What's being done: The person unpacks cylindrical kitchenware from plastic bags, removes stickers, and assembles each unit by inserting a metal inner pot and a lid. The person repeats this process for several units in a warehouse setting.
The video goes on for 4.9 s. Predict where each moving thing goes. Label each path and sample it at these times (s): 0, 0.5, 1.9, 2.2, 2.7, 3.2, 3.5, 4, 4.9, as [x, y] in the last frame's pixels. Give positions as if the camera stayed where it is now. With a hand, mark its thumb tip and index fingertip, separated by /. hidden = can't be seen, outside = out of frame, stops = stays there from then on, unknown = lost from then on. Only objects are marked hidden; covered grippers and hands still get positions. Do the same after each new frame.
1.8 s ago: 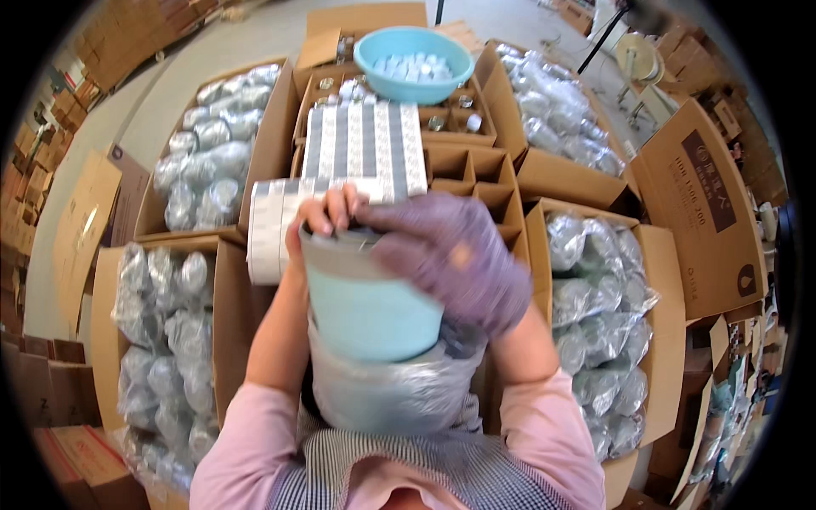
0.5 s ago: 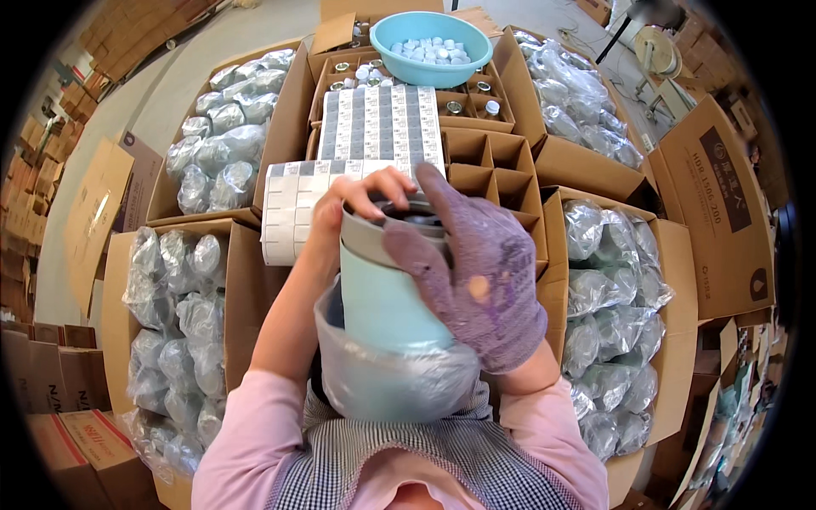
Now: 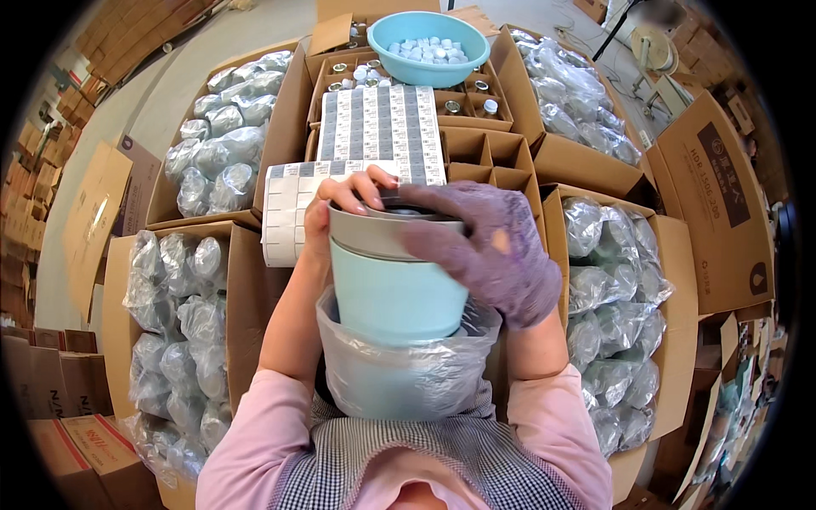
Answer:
light blue flask: [399, 312] [409, 316] [386, 344] [384, 349] [409, 355] [421, 339] [405, 332] [421, 352] [405, 326]
gray screw base of blue flask: [393, 223] [412, 245] [357, 260] [346, 255] [405, 259] [440, 248] [413, 252] [444, 251] [405, 231]
clear plastic bag: [403, 376] [409, 383] [403, 409] [401, 406] [416, 419] [411, 394] [398, 391] [410, 402] [407, 388]
left hand: [319, 211]/[364, 223] [348, 246]/[387, 239] [379, 237]/[350, 229] [369, 223]/[353, 220] [407, 190]/[396, 182] [450, 282]/[454, 247] [378, 273]/[403, 252] [460, 283]/[462, 253] [322, 210]/[376, 186]
right hand: [413, 249]/[407, 209] [449, 269]/[427, 225] [373, 281]/[438, 169] [356, 270]/[418, 168] [474, 233]/[450, 179] [464, 203]/[399, 219] [467, 217]/[419, 224] [471, 207]/[412, 196] [519, 217]/[467, 162]

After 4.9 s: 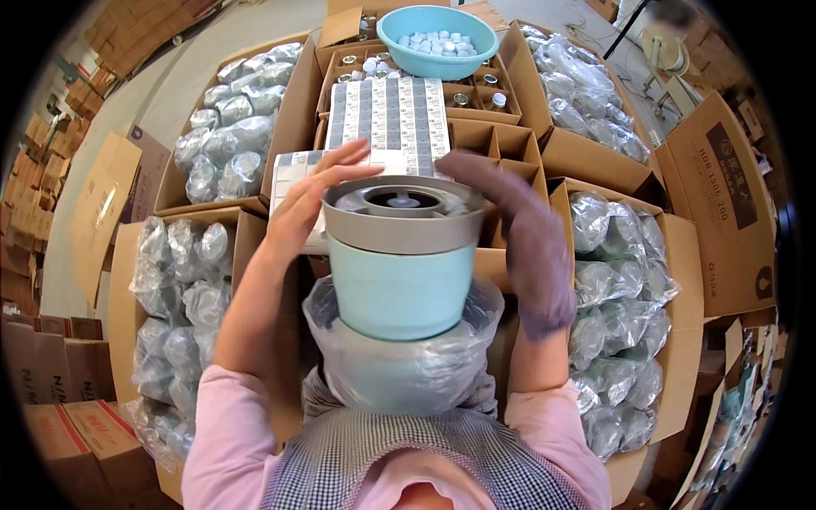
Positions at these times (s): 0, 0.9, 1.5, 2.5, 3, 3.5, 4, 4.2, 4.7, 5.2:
light blue flask: [402, 306] [398, 361] [429, 375] [448, 330] [454, 320] [144, 333] [156, 307] [175, 298] [188, 301] [188, 306]
gray screw base of blue flask: [403, 210] [389, 293] [475, 326] hidden hidden hidden hidden hidden hidden hidden
clear plastic bag: [402, 370] [405, 411] [389, 402] [452, 321] [466, 311] [144, 333] [147, 304] [171, 296] [188, 301] [188, 306]
left hand: [322, 190]/[377, 169] [351, 218]/[414, 223] [376, 281]/[408, 306] [380, 361]/[379, 327] [405, 370]/[393, 334] [122, 313]/[106, 297] [178, 317]/[176, 313] [211, 334]/[209, 330] [240, 338]/[241, 335] [196, 308]/[197, 310]
right hand: [516, 196]/[465, 144] [448, 326]/[396, 277] [504, 345]/[474, 275] [598, 271]/[596, 213] [622, 189]/[632, 155] [242, 292]/[211, 274] [219, 349]/[217, 347] [225, 356]/[225, 356] [188, 316]/[174, 299] [194, 327]/[183, 303]

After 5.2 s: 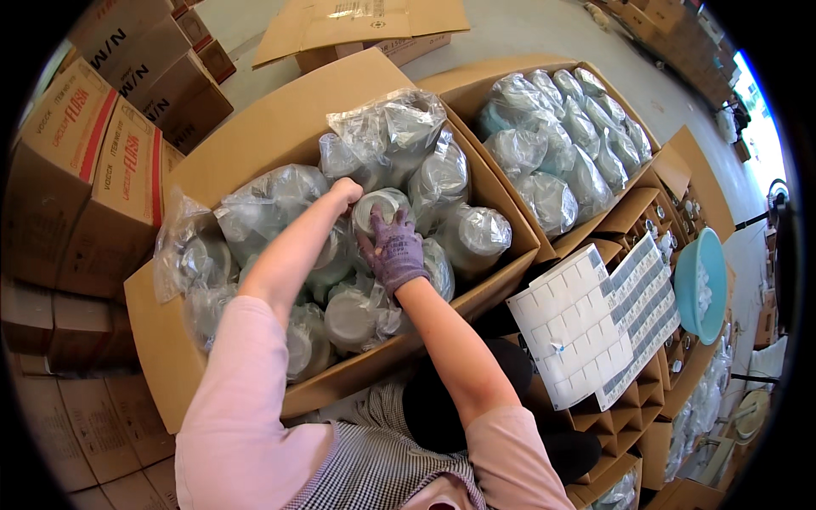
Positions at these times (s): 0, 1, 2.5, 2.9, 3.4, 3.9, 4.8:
beige flask: [357, 150] [310, 124] [563, 492] [574, 501] outside outside [571, 504]
clear plastic bag: [357, 150] [310, 124] [521, 457] outside outside outside outside
gray screw base of beige flask: hidden hidden [640, 445] [644, 447] [642, 455] [639, 456] [641, 464]
black and silver brand sticker: hidden hidden [600, 481] [599, 493] [592, 491] [592, 498] [505, 357]
left hand: [363, 198]/[359, 198] [295, 157]/[284, 144] [413, 464]/[420, 462] [465, 456]/[473, 455] [582, 474]/[594, 472] [583, 481]/[598, 481] [504, 355]/[506, 340]
right hand: [363, 237]/[378, 204] [371, 235]/[385, 203] [661, 469]/[664, 436] [646, 461]/[652, 443] [639, 468]/[646, 458] [638, 470]/[643, 461] [640, 484]/[647, 471]

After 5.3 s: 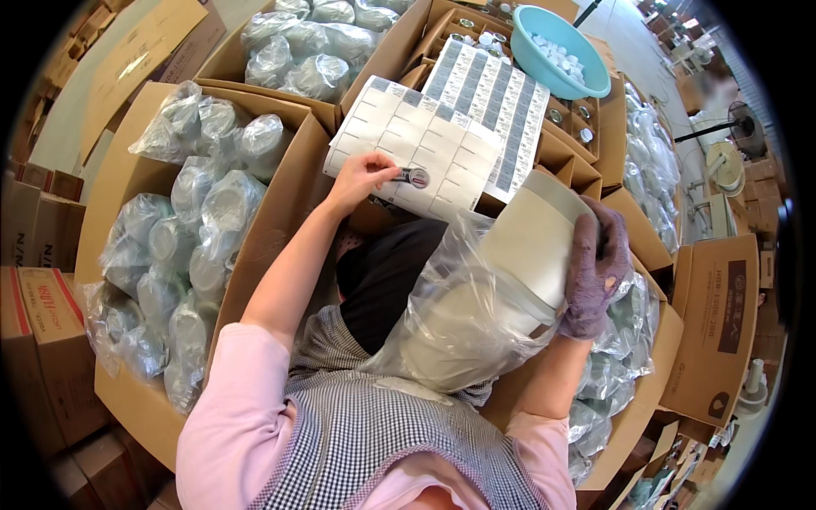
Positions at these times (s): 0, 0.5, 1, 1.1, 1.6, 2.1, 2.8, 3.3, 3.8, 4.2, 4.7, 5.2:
beige flask: [497, 280] [503, 275] [515, 304] [516, 295] [511, 297] [514, 314] [515, 317] [518, 316] [506, 315] [500, 310] [504, 305] [505, 301]
clear plastic bag: [459, 319] [455, 314] [441, 334] [441, 328] [429, 330] [463, 346] [466, 344] [465, 347] [451, 343] [449, 341] [461, 334] [453, 328]
gray screw base of beige flask: [564, 195] [555, 195] [605, 269] [598, 251] [571, 217] [576, 228] [576, 226] [574, 225] [562, 223] [556, 218] [558, 212] [572, 225]
black and silver brand sticker: [411, 176] [391, 166] [411, 171] stops
blue and white barcode sticker: hidden hidden hidden hidden [563, 285] [576, 320] [576, 319] [580, 322] [567, 334] [552, 328] [493, 376] [396, 167]
left hand: [399, 172]/[394, 172] [387, 163]/[362, 135] [497, 259]/[507, 255] [479, 257]/[483, 231] [422, 357]/[425, 340] [531, 283]/[536, 270] [529, 271]/[535, 264] [523, 276]/[536, 284] [510, 289]/[520, 302] [497, 287]/[507, 297] [447, 361]/[451, 379] [389, 168]/[377, 161]
right hand: [581, 218]/[585, 205] [594, 214]/[580, 212] [660, 294]/[620, 299] [658, 264]/[627, 257] [609, 232]/[605, 211] [617, 248]/[600, 239] [620, 247]/[598, 238] [622, 244]/[597, 236] [598, 250]/[595, 239] [594, 240]/[593, 231] [599, 235]/[588, 228] [624, 243]/[589, 239]

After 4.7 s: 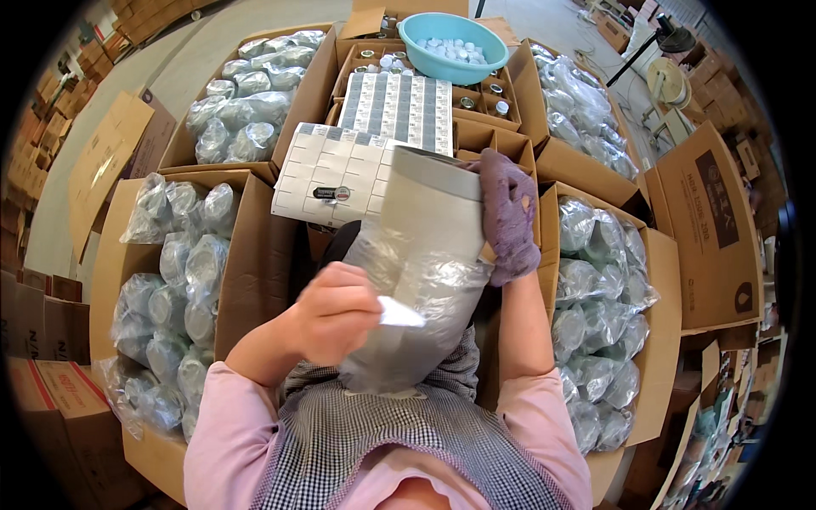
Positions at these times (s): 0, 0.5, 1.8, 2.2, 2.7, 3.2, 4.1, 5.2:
beige flask: [423, 265] [420, 260] [409, 197] [409, 197] [409, 197] [409, 197] [409, 197] [413, 239]
clear plastic bag: [414, 312] [405, 309] [384, 312] [384, 312] [384, 312] [384, 312] [384, 312] [398, 302]
gray screw base of beige flask: [440, 170] [457, 175] [434, 130] [434, 130] [434, 130] [434, 130] [434, 130] [426, 142]
blue and white barcode sticker: [399, 312] [336, 196] [346, 205] stops
gray and white product label: hidden hidden hidden hidden hidden [368, 152] [367, 151] [427, 186]
left hand: [364, 314]/[367, 327] [335, 200]/[324, 197] [359, 158]/[362, 153] [361, 161]/[364, 151] [368, 156]/[370, 146] [362, 154]/[365, 145] [362, 149]/[362, 147] [408, 178]/[395, 171]
right hand: [482, 170]/[473, 170] [509, 166]/[486, 181] [385, 170]/[387, 150] [387, 168]/[390, 152] [392, 160]/[397, 151] [388, 161]/[392, 151] [381, 167]/[393, 145] [447, 150]/[433, 133]

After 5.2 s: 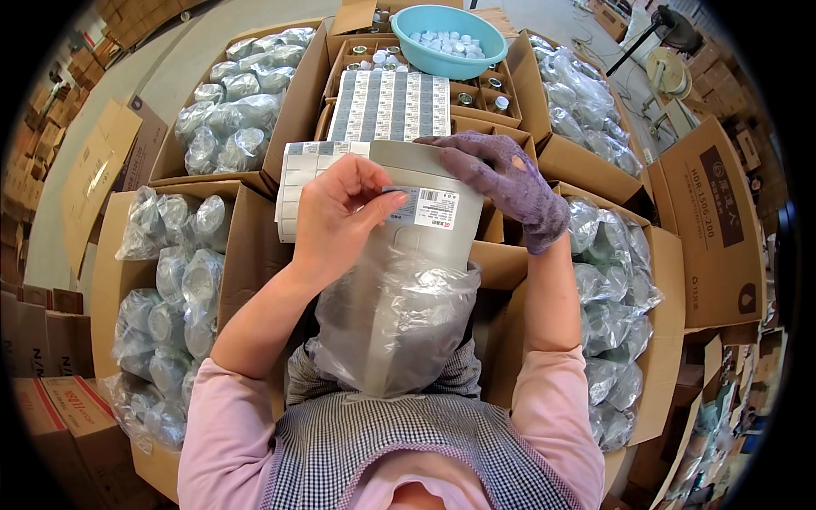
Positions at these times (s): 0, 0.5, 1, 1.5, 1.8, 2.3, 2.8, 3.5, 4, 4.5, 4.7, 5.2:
beige flask: [411, 261] [407, 260] [405, 261] [409, 264] [400, 259] [432, 275] [402, 293] [409, 232] [409, 241] stops
clear plastic bag: [398, 321] [400, 321] [398, 322] [400, 321] [396, 315] [421, 320] [389, 370] [405, 332] stops
gray screw base of beige flask: [421, 158] [423, 156] [422, 157] [427, 160] [418, 163] [464, 177] [417, 208] [419, 143] [402, 106] [415, 128] [410, 124] [383, 122]
gray and white product label: [423, 207] [420, 208] [418, 207] [426, 208] [410, 207] [440, 216] hidden hidden hidden hidden hidden hidden
left hand: [402, 199]/[389, 191] [401, 200]/[389, 191] [402, 200]/[388, 190] [397, 208]/[359, 168] [380, 183]/[370, 141] [410, 316]/[380, 274] [345, 147]/[390, 137] [334, 184]/[379, 112] [374, 124]/[382, 109] [419, 170]/[413, 121] [419, 169]/[416, 131] [359, 163]/[362, 143]
right hand: [445, 168]/[428, 144] [440, 198]/[426, 147] [443, 211]/[425, 147] [447, 218]/[428, 150] [439, 215]/[420, 153] [456, 217]/[460, 171] [486, 174]/[442, 196] [508, 139]/[479, 106] [427, 98]/[450, 62] [416, 136]/[419, 112] [416, 140]/[431, 106] [435, 145]/[417, 156]

